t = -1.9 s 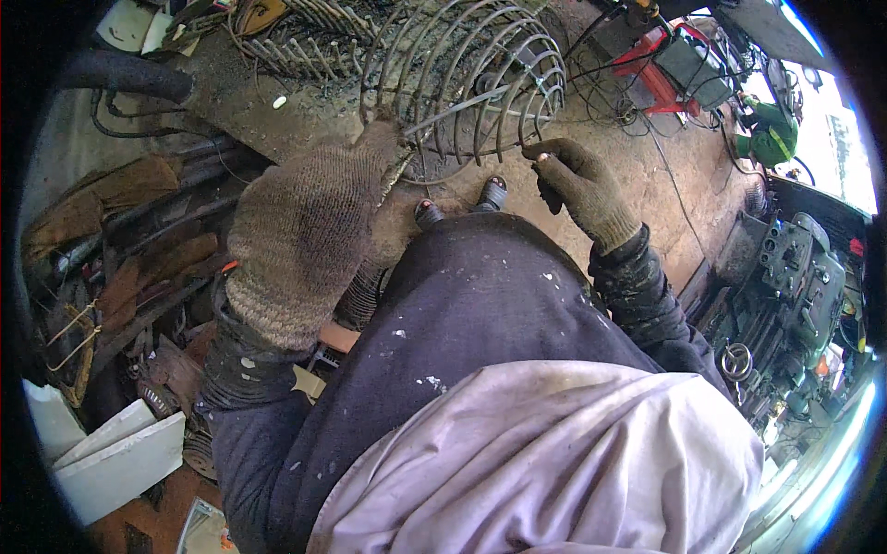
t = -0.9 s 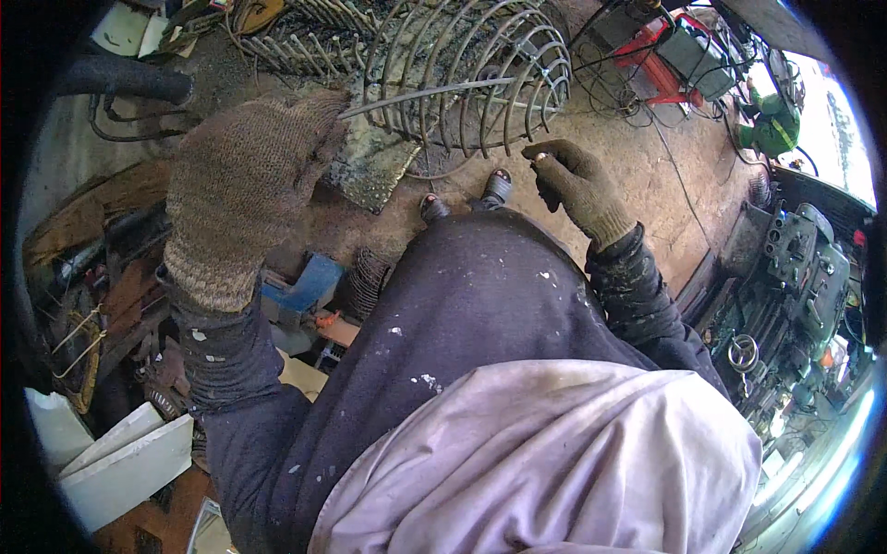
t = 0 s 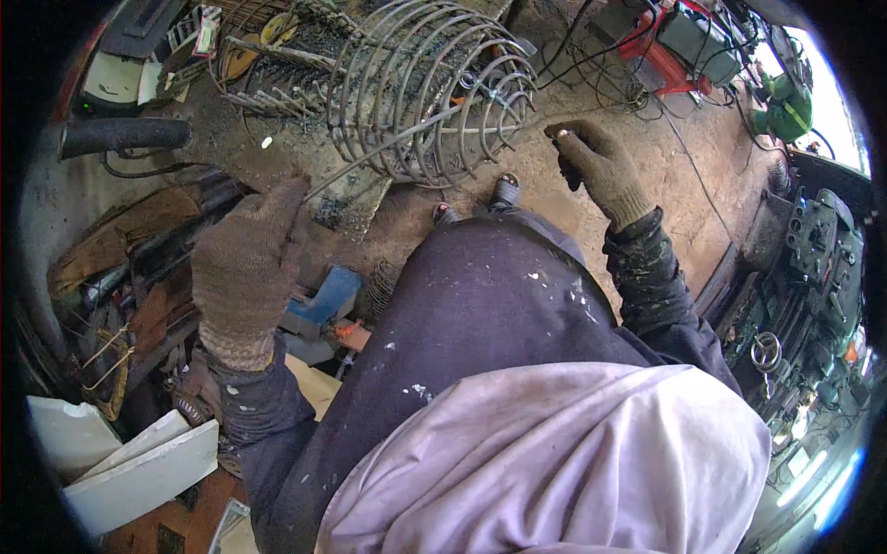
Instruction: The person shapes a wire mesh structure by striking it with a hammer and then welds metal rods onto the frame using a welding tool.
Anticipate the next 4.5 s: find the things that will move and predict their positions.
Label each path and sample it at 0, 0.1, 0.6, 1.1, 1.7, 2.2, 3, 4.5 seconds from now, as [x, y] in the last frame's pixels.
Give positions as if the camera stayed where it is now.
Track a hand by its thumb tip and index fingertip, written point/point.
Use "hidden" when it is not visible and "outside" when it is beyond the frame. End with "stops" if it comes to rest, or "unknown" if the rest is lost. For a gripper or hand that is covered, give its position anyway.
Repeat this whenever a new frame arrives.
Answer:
thin metal rod: [360, 161] [359, 162] [361, 168] [367, 166] [368, 164] [376, 159] [372, 170] [367, 141]
left hand: [292, 216]/[297, 180] [294, 216]/[297, 180] [308, 223]/[302, 194] [314, 232]/[308, 195] [309, 225]/[310, 190] [313, 229]/[305, 194] [310, 242]/[300, 209] [301, 190]/[311, 156]
right hand: [558, 135]/[548, 137] [555, 134]/[545, 137] [553, 144]/[543, 145] [541, 151]/[533, 152] [550, 143]/[539, 145] outside outside [511, 309]/[545, 285]

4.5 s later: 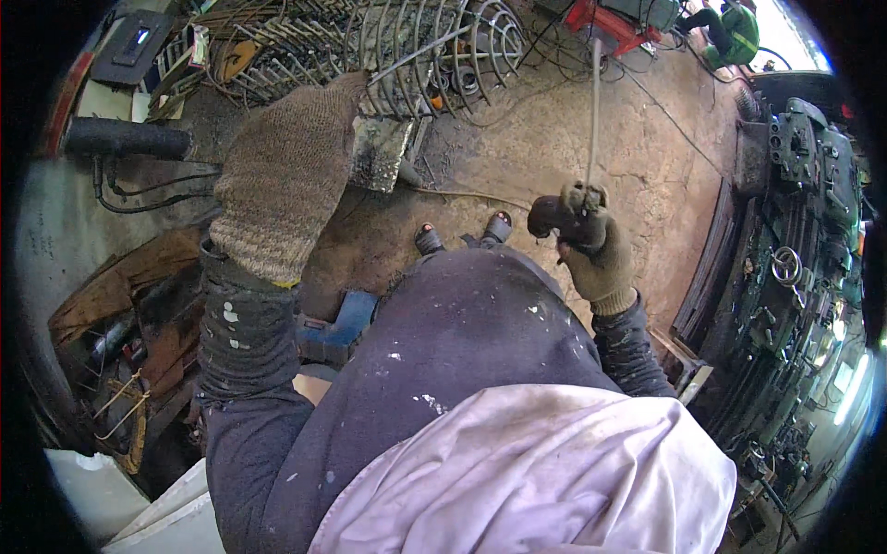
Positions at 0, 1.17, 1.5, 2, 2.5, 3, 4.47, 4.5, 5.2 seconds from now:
welding electrode holder with electrode: [577, 219] [493, 233] [490, 233] [490, 230] [485, 235] [481, 239] hidden hidden hidden
left hand: [339, 119]/[347, 85] [341, 120]/[353, 83] [345, 116]/[357, 78] [341, 117]/[355, 78] [302, 121]/[335, 91] [336, 130]/[346, 78] [367, 110]/[391, 65] [368, 103]/[392, 58] [440, 78]/[460, 37]
right hand: [558, 242]/[582, 209] [503, 252]/[512, 217] [500, 250]/[511, 215] [497, 252]/[511, 212] [489, 256]/[506, 215] [488, 260]/[506, 219] [501, 250]/[511, 215] [502, 249]/[510, 212] [564, 227]/[576, 203]

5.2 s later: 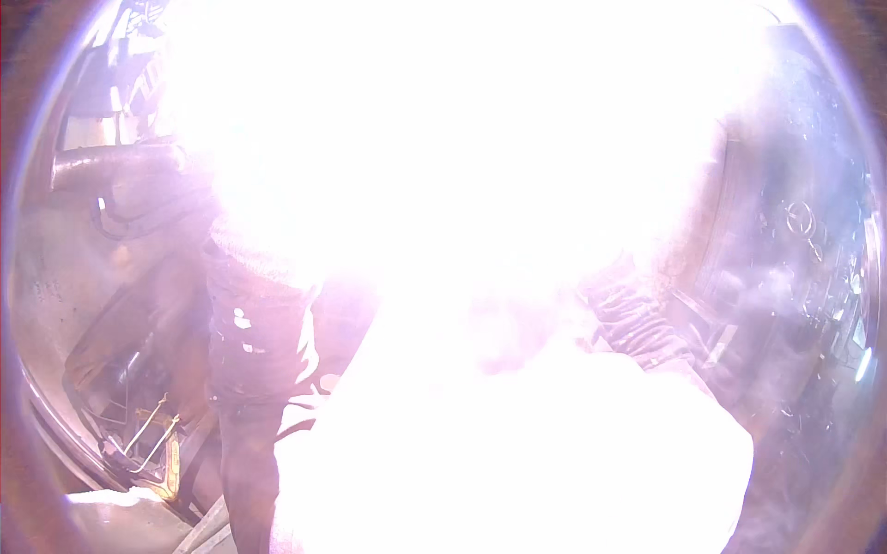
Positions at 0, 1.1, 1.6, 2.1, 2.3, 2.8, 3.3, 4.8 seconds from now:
welding electrode holder with electrode: hidden [492, 202] [495, 197] [496, 194] [491, 207] [495, 197] [497, 197] [534, 188]
left hand: [353, 95]/[364, 50] [343, 108]/[341, 71] [349, 99]/[349, 65] [360, 98]/[361, 67] [353, 98]/[355, 66] [346, 96]/[346, 63] [342, 107]/[342, 70] [332, 98]/[336, 66]
right hand: [522, 210]/[531, 184] [511, 219]/[522, 183] [510, 208]/[520, 175] [518, 203]/[526, 187] [503, 221]/[519, 182] [510, 215]/[520, 183] [508, 219]/[518, 179] [529, 212]/[545, 181]

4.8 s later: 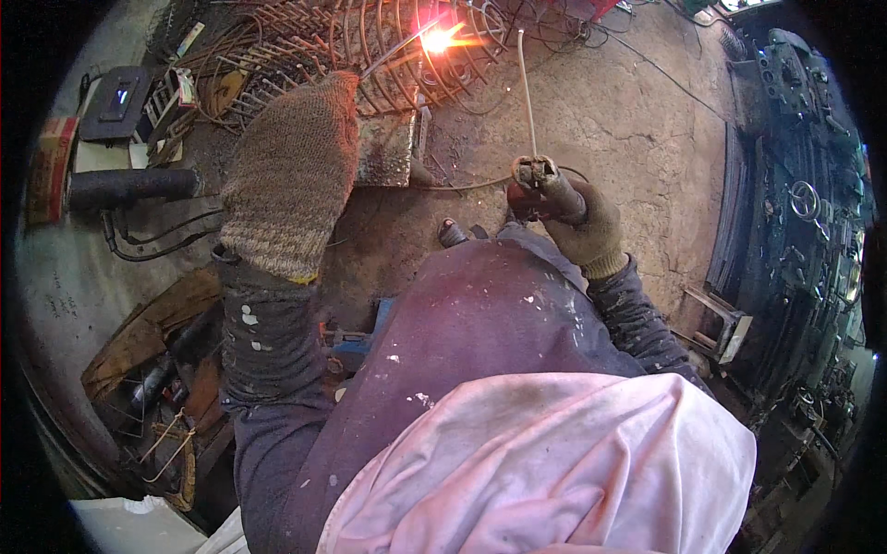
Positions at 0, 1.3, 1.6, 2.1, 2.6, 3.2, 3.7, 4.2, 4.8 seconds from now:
thin metal rod: [391, 53] [354, 50] [365, 45] [386, 36] [382, 33] [382, 21] [383, 18] [384, 15] [365, 26]
welding electrode holder with electrode: [547, 191] [566, 147] [560, 153] [546, 162] [535, 168] [517, 180] [506, 182] [510, 184] [543, 164]
left hand: [344, 115]/[344, 84] [282, 133]/[280, 96] [300, 112]/[300, 79] [322, 104]/[324, 66] [320, 98]/[329, 53] [307, 82]/[333, 34] [292, 78]/[327, 28] [295, 84]/[326, 31] [296, 80]/[311, 42]
right hand: [544, 215]/[557, 183] [568, 171]/[575, 134] [564, 175]/[570, 139] [548, 184]/[554, 146] [536, 188]/[543, 150] [519, 200]/[525, 162] [511, 204]/[517, 163] [520, 203]/[526, 166] [542, 185]/[554, 151]

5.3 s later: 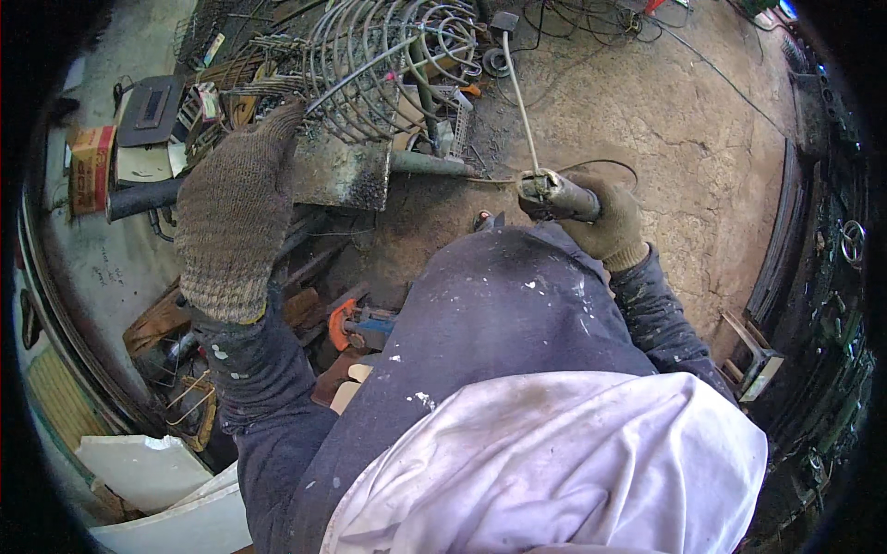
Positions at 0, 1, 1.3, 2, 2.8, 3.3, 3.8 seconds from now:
thin metal rod: [352, 76] [360, 81] [379, 82] [372, 90] stops
welding electrode holder with electrode: [559, 195] [527, 215] [535, 215] [535, 215] [513, 220] stops
left hand: [283, 148]/[292, 104] [303, 151]/[310, 108] [325, 170]/[329, 120] [330, 167]/[330, 124] [345, 164]/[342, 123] [328, 185]/[325, 172] [323, 172]/[314, 146]
right hand: [558, 217]/[570, 179] [531, 233]/[541, 195] [537, 232]/[547, 197] [536, 233]/[547, 196] [518, 235]/[528, 197] stops

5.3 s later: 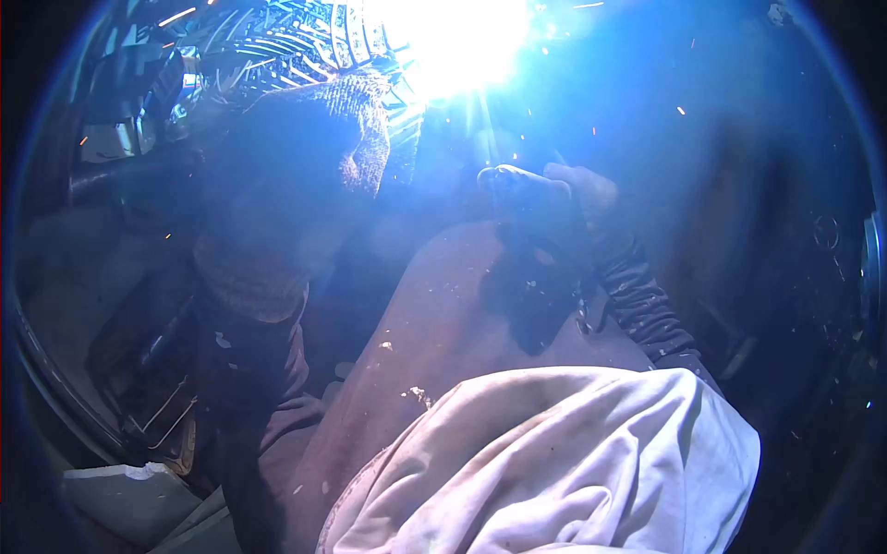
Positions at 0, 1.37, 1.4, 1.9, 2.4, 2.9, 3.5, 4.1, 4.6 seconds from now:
thin metal rod: hidden hidden hidden [427, 50] [426, 51] [428, 49] [413, 51] [484, 29] [472, 32]
welding electrode holder with electrode: [524, 191] hidden hidden [540, 201] [555, 196] [568, 193] [591, 188] [603, 176] [601, 169]
left hand: [366, 124]/[367, 91] [384, 122]/[381, 84] [385, 123]/[381, 85] [356, 117]/[346, 96] [380, 114]/[373, 102] [375, 114]/[375, 80] [334, 138]/[334, 91] [426, 90]/[409, 49] [403, 111]/[410, 59]
right hand: [548, 201]/[556, 174] [538, 206]/[546, 176] [538, 205]/[546, 176] [543, 204]/[556, 177] [551, 211]/[568, 181] [564, 214]/[583, 179] [587, 207]/[604, 175] [603, 196]/[612, 162] [601, 190]/[611, 156]

